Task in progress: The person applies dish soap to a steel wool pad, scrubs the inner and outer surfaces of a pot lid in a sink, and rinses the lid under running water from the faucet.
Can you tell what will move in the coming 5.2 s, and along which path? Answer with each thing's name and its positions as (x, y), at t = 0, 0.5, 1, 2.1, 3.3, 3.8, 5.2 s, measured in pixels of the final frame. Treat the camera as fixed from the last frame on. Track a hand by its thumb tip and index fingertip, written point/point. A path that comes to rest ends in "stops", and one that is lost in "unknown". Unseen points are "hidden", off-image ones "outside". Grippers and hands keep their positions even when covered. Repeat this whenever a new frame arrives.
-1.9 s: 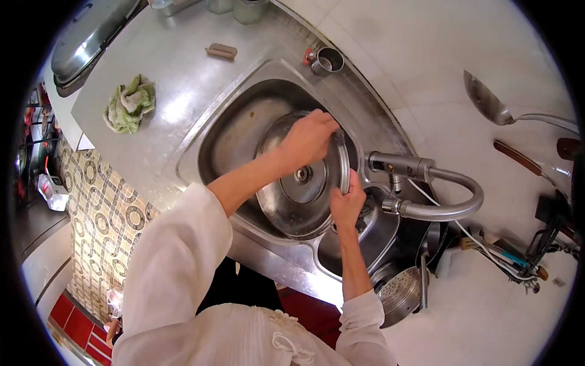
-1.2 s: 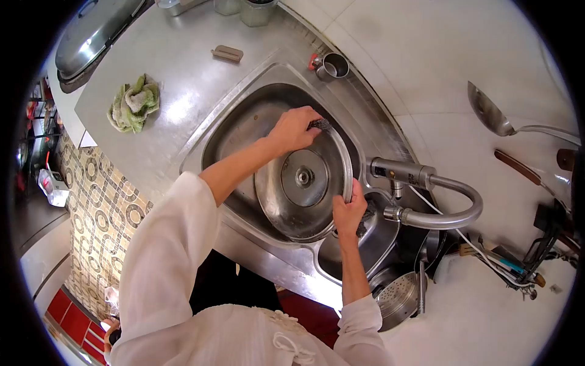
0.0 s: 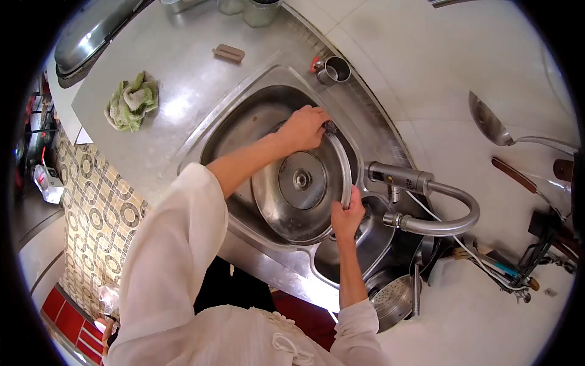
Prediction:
round steel pot lid: (302, 180) (296, 177) (299, 178) (300, 178) (303, 180) (302, 182) (313, 190)
gray steel wool pad: (328, 128) (349, 191) (308, 121) (312, 117) (336, 137) (344, 166) hidden
left hand: (321, 135)/(330, 123) (338, 193)/(354, 182) (309, 128)/(310, 119) (309, 122)/(309, 114) (336, 149)/(337, 140) (336, 172)/(341, 153) (335, 192)/(333, 172)
right hand: (338, 200)/(343, 184) (338, 189)/(346, 182) (334, 197)/(338, 199) (335, 201)/(340, 203) (342, 191)/(345, 177) (349, 183)/(348, 184) (352, 208)/(356, 196)

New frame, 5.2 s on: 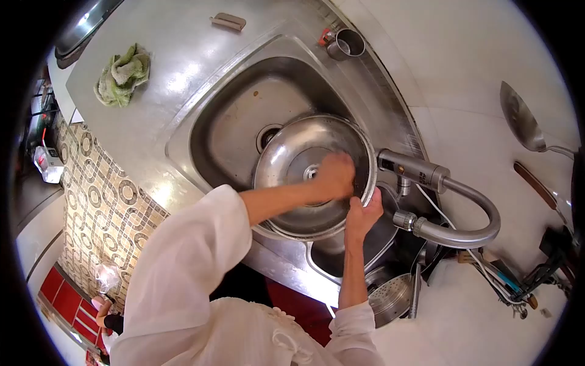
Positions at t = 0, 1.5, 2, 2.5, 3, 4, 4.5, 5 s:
round steel pot lid: (314, 175) (313, 176) (313, 171) (312, 168) (302, 165) (298, 162) (293, 160) (293, 159)
gray steel wool pad: hidden (355, 188) (350, 115) (349, 117) (346, 127) (328, 107) (311, 96) (312, 96)
left hand: (339, 179)/(339, 156) (349, 194)/(360, 168) (339, 130)/(349, 120) (336, 121)/(346, 111) (333, 126)/(343, 121) (324, 120)/(338, 107) (307, 113)/(319, 108) (311, 115)/(317, 112)
right hand: (357, 199)/(362, 185) (349, 205)/(359, 192) (349, 201)/(357, 187) (342, 208)/(353, 196) (344, 189)/(355, 178) (340, 187)/(344, 175) stops

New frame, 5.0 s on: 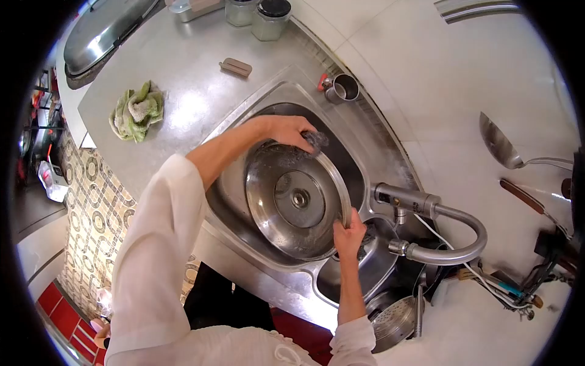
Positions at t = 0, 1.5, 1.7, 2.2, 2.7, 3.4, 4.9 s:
round steel pot lid: (299, 199) (312, 208) (311, 209) (309, 208) (309, 209) (310, 208) (307, 201)
gray steel wool pad: (314, 141) (341, 191) (347, 215) (349, 216) (288, 240) (330, 174) (336, 155)
left hand: (314, 159)/(319, 155) (335, 216)/(341, 194) (343, 223)/(348, 203) (341, 220)/(347, 197) (281, 255)/(300, 244) (332, 196)/(331, 170) (326, 159)/(331, 150)
right hand: (339, 220)/(342, 209) (358, 214)/(355, 219) (363, 213)/(357, 221) (351, 224)/(353, 214) (352, 221)/(353, 215) (347, 231)/(351, 224) (345, 221)/(350, 216)

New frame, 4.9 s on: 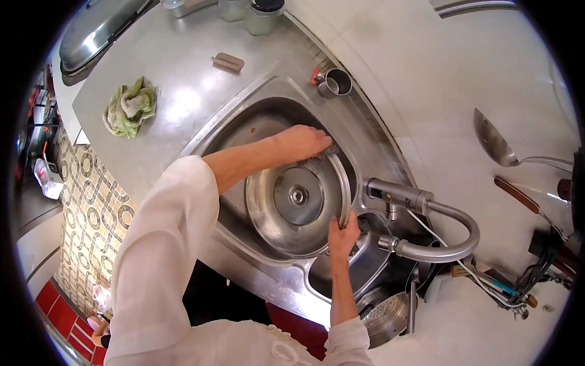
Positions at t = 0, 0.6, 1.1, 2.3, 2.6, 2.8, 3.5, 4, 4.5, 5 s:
round steel pot lid: (298, 196) (293, 195) (295, 194) (286, 195) (289, 195) (285, 194) (292, 195) (291, 194) (292, 195) (285, 195)
gray steel wool pad: (327, 149) (333, 162) (302, 135) (309, 143) (332, 168) (320, 154) (332, 160) (330, 161) (331, 163) (324, 157)
left hand: (317, 153)/(322, 145) (321, 167)/(324, 156) (300, 146)/(299, 130) (308, 159)/(315, 150) (320, 181)/(328, 168) (316, 171)/(319, 158) (322, 176)/(329, 161) (314, 172)/(319, 157) (312, 174)/(322, 158) (320, 169)/(325, 156)
right hand: (335, 216)/(341, 211) (335, 208)/(339, 201) (333, 210)/(337, 202) (326, 210)/(329, 200) (326, 212)/(329, 203) (325, 210)/(328, 203) (329, 216)/(331, 211) (332, 207)/(339, 205) (332, 209)/(337, 203) (326, 211)/(331, 206)

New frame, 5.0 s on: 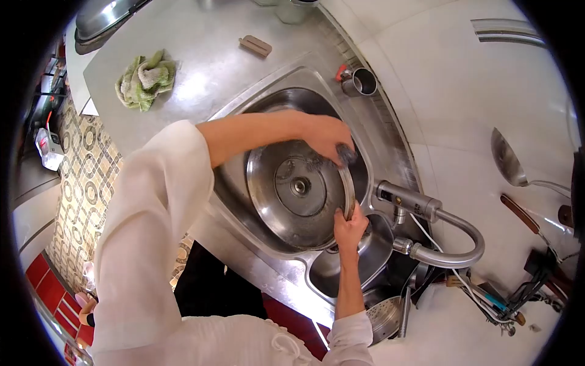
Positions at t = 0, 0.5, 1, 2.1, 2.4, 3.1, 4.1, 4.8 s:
round steel pot lid: (300, 187) (296, 186) (297, 187) (302, 187) (304, 186) (305, 187) (308, 188) (314, 191)
gray steel wool pad: (345, 154) (352, 172) (354, 191) (359, 183) (327, 129) (335, 132) (365, 179) (364, 208)
left hand: (340, 165)/(346, 153) (340, 175)/(347, 163) (345, 190)/(355, 179) (348, 185)/(354, 170) (331, 146)/(333, 134) (337, 147)/(336, 134) (358, 180)/(364, 162) (354, 198)/(366, 193)

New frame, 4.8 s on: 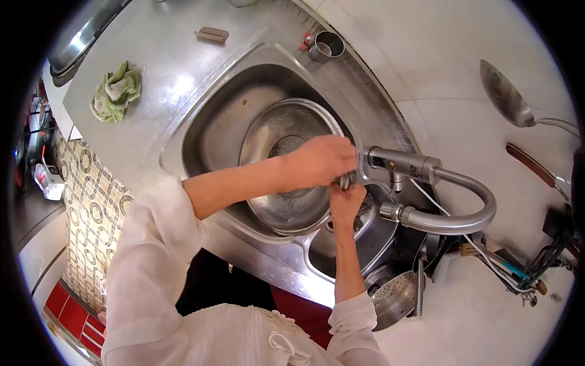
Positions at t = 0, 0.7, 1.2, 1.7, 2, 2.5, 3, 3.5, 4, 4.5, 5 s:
round steel pot lid: (294, 167) (295, 167) (299, 168) (300, 171) (301, 173) (302, 173) (304, 174) stops
gray steel wool pad: (347, 177) (313, 102) (337, 175) (322, 146) (330, 147) (337, 185) (339, 169) (340, 154) (335, 150) (269, 190) (280, 148)
left hand: (335, 166)/(347, 159) (302, 107)/(310, 97) (316, 177)/(332, 173) (312, 149)/(317, 139) (318, 160)/(329, 152) (325, 179)/(337, 170) (299, 139)/(294, 132) (324, 153)/(330, 143) (324, 154)/(335, 146) (267, 180)/(273, 172) (277, 154)/(280, 147)
right hand: (335, 183)/(337, 177) (336, 182)/(336, 173) (342, 184)/(344, 172) (342, 187)/(345, 174) (344, 189)/(347, 176) (345, 192)/(348, 179) (345, 198)/(348, 185) (346, 199)/(350, 184) (346, 200)/(350, 186) (347, 200)/(352, 185) (345, 206)/(350, 191)

